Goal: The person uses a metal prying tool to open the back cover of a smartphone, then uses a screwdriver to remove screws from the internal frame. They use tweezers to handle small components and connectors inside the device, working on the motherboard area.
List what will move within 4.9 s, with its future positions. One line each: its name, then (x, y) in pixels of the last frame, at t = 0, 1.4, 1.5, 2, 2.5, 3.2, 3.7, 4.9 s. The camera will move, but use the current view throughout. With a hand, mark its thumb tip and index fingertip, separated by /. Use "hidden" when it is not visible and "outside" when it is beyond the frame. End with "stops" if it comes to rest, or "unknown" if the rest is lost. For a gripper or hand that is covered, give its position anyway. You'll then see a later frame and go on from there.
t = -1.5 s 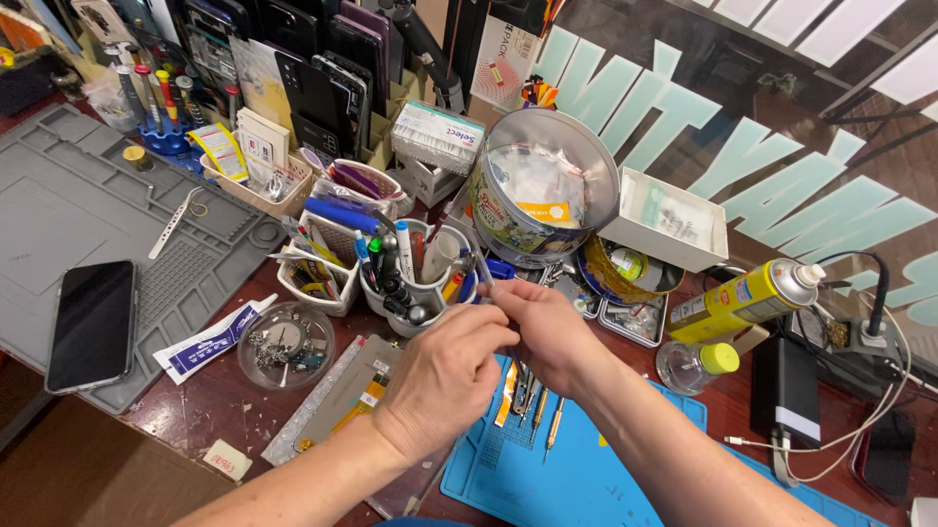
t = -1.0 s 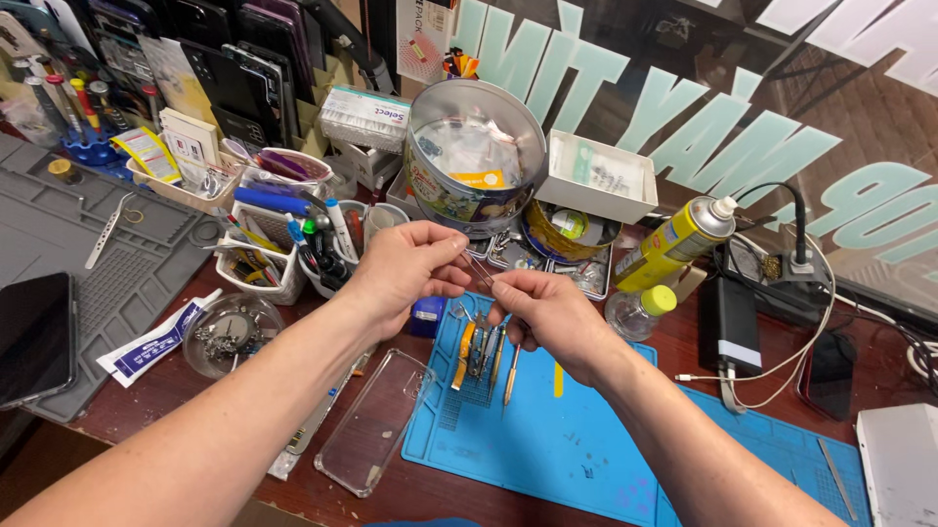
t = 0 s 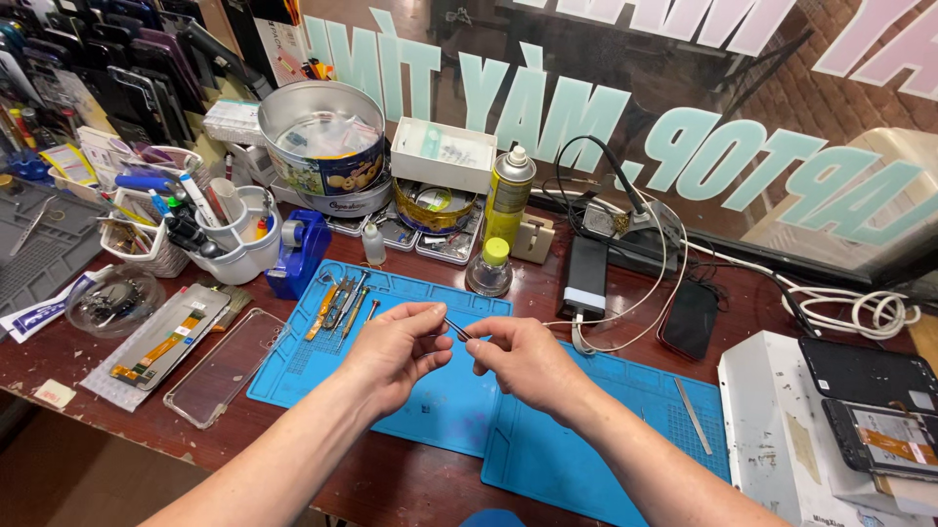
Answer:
straight metal tweezers: (460, 332) (218, 194) (222, 195) (224, 208) (135, 165) (208, 192) (136, 175) (308, 244)
curved tweezers with perforated handle: (32, 227) (32, 227) (32, 227) (32, 227) (32, 227) (32, 227) hidden (105, 157)
left hand: (438, 307)/(440, 313) (166, 181)/(168, 170) (173, 182)/(178, 173) (160, 164)/(165, 164) (85, 184)/(94, 188) (206, 187)/(220, 195) (28, 206)/(24, 195) (129, 161)/(148, 162)
right hand: (469, 348)/(461, 349) (245, 188)/(246, 202) (247, 188)/(248, 203) (233, 202)/(241, 217) (212, 220)/(232, 197) (220, 205)/(215, 220) (143, 184)/(150, 201) (318, 221)/(327, 230)

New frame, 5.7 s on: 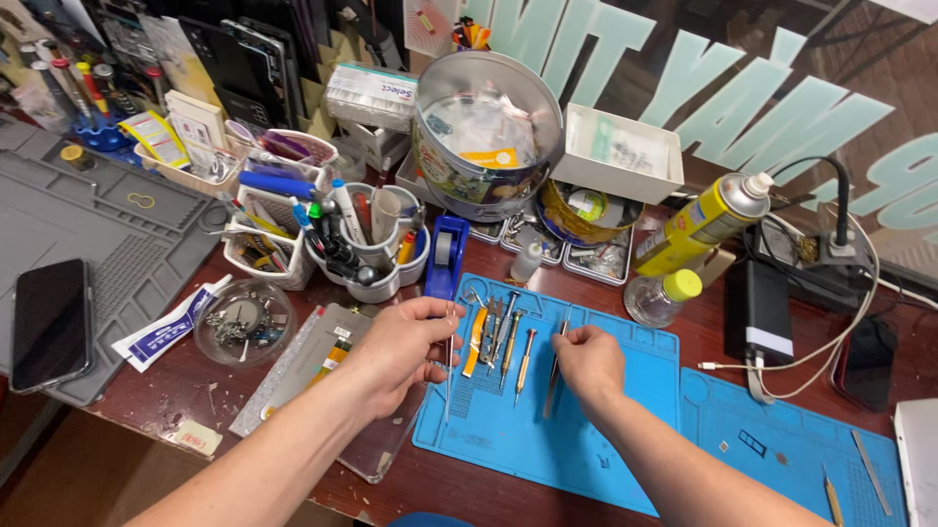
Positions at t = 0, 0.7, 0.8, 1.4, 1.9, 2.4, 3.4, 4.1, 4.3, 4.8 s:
curved tweezers with perforated handle: (450, 359) outside outside outside outside outside outside outside outside outside
left hand: (457, 319)/(464, 320) (860, 441)/(838, 442) outside/(919, 493) outside outside outside outside outside outside outside
right hand: (555, 338)/(565, 349) (867, 470)/(826, 480) outside outside outside outside outside outside outside outside

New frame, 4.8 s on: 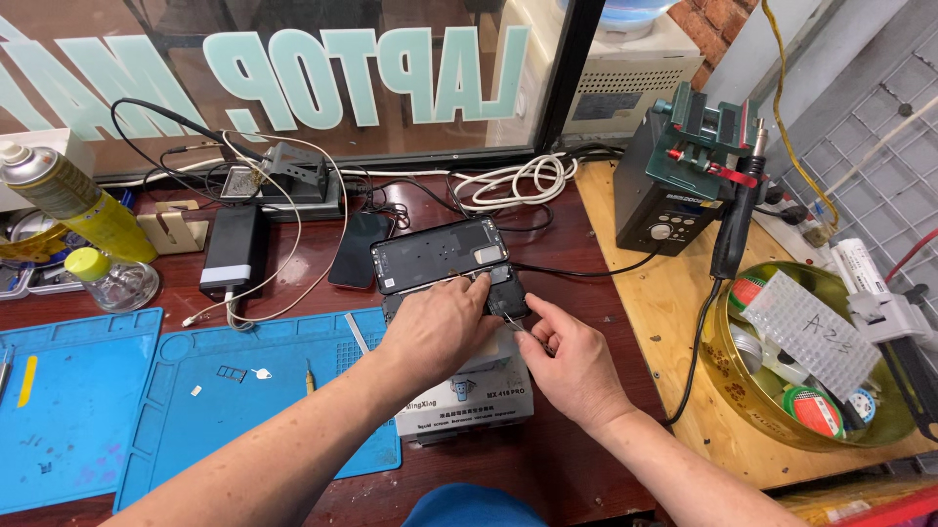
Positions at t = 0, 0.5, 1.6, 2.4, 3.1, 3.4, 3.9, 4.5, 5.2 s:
curved tweezers with perforated handle: (519, 328) (536, 317) (564, 308) (546, 290) (533, 289) (528, 291) (534, 295) (554, 303) (536, 279)
left hand: (499, 321)/(480, 279) (500, 314)/(479, 285) (485, 311)/(461, 251) (480, 296)/(468, 259) (478, 294)/(468, 259) (480, 294)/(471, 260) (493, 306)/(482, 264) (509, 308)/(492, 273) (507, 311)/(494, 277)
right hand: (522, 339)/(529, 300) (533, 322)/(530, 303) (533, 278)/(528, 277) (510, 295)/(516, 285) (498, 319)/(515, 283) (505, 314)/(512, 278) (514, 313)/(520, 271) (554, 314)/(551, 295) (541, 294)/(529, 281)

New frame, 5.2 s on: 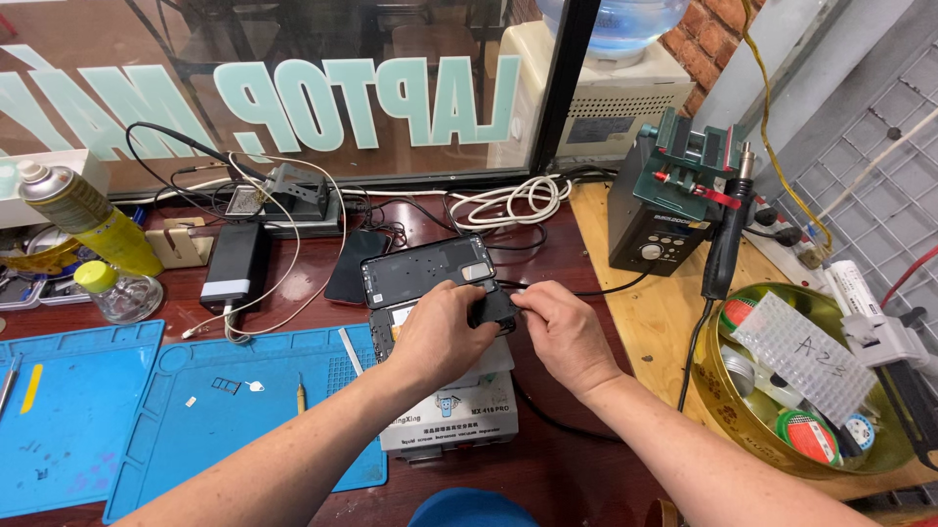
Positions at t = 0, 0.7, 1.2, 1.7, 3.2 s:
curved tweezers with perforated handle: (522, 297) (521, 304) (505, 268) (448, 256) (456, 280)
small black motherboard cover: (494, 307) (456, 246) (257, 282) (284, 324) hidden
left hand: (492, 328)/(481, 295) (447, 253)/(450, 258) (230, 297)/(243, 306) (270, 338)/(269, 343) (374, 270)/(380, 280)
right hand: (527, 312)/(515, 299) (531, 313)/(522, 300) (512, 280)/(510, 264) (451, 270)/(449, 256) (460, 290)/(455, 274)

